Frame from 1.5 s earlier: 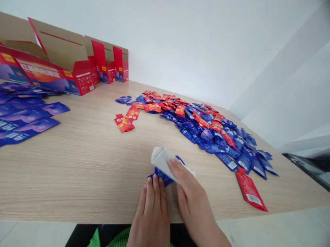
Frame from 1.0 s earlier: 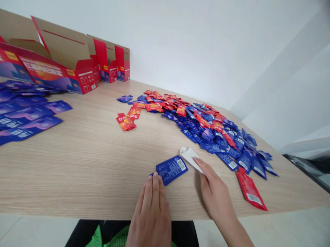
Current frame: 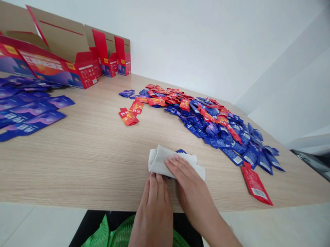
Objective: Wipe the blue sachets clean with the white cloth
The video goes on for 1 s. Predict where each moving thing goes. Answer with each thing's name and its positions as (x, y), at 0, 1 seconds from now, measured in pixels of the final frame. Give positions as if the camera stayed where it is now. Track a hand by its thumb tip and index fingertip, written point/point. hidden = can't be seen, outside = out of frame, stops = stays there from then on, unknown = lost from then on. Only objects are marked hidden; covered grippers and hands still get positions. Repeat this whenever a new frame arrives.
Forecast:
white cloth: (174, 163) (191, 155)
blue sachet: (178, 153) (173, 165)
right hand: (182, 178)/(165, 161) (202, 168)/(192, 153)

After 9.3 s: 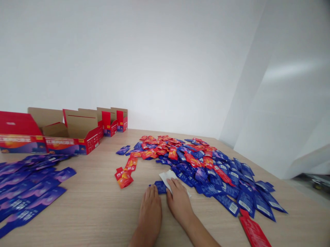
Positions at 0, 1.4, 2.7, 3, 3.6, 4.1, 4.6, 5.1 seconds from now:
white cloth: (173, 181) (179, 182) (170, 177) (166, 180) (165, 181) (158, 182) (157, 182) (163, 179)
blue sachet: (161, 187) (165, 185) (164, 185) (162, 188) (161, 189) (172, 179) (172, 180) (163, 188)
left hand: (154, 200)/(157, 189) (160, 200)/(159, 190) stops
right hand: (170, 189)/(166, 181) (183, 193)/(174, 181) (178, 187)/(170, 176) (172, 192)/(162, 182) (170, 193)/(160, 185) (165, 192)/(155, 184) (168, 191)/(157, 182) (174, 189)/(164, 180)

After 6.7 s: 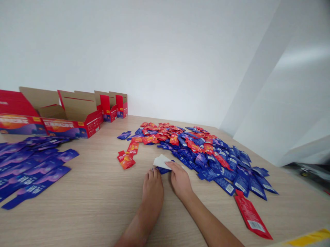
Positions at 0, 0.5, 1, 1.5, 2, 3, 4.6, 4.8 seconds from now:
white cloth: (164, 163) (166, 162) (169, 162) (174, 162) (178, 163) (176, 167) (170, 176) (170, 176)
blue sachet: (164, 170) (164, 169) (164, 169) (166, 167) (159, 163) (51, 186) (72, 169) (72, 169)
left hand: (162, 182)/(160, 172) (163, 183)/(161, 173) (163, 183)/(161, 173) (164, 179)/(161, 168) (158, 174)/(154, 167) (68, 187)/(59, 180) unknown
right hand: (175, 172)/(164, 164) (177, 172)/(166, 163) (178, 172)/(167, 163) (184, 170)/(176, 163) (187, 168)/(181, 163) (184, 170)/(179, 166) (180, 159)/(177, 156) (179, 158)/(179, 155)

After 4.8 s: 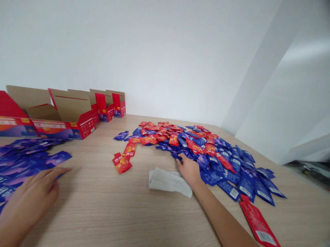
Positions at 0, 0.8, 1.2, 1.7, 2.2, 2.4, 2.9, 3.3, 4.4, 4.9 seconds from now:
white cloth: (170, 181) (170, 181) (170, 181) (170, 181) (170, 181) (170, 181) (168, 179) (169, 180) (157, 194) (189, 183)
blue sachet: hidden hidden (177, 158) (169, 173) (157, 205) (161, 212) (166, 211) (163, 202) hidden hidden
right hand: (179, 159)/(179, 156) (174, 161)/(177, 158) (173, 161)/(176, 157) (180, 173)/(174, 172) (177, 197)/(171, 196) (180, 190)/(174, 185) (181, 190)/(175, 181) (179, 196)/(170, 185) (168, 215)/(156, 195) (201, 206)/(187, 184)

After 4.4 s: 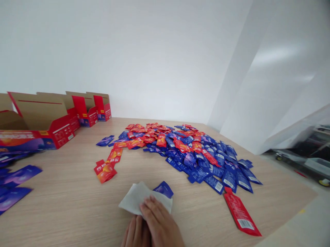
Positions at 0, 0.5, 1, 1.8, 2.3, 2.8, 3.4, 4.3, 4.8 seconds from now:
white cloth: (144, 200) (177, 183) (172, 178) (163, 183) (178, 181) (171, 178) (170, 177) (161, 182) (166, 179)
right hand: (157, 219)/(143, 201) (190, 205)/(175, 184) (185, 200)/(170, 182) (177, 206)/(163, 188) (187, 199)/(172, 182) (183, 197)/(168, 181) (181, 194)/(167, 178) (169, 194)/(161, 182) (178, 194)/(164, 181)

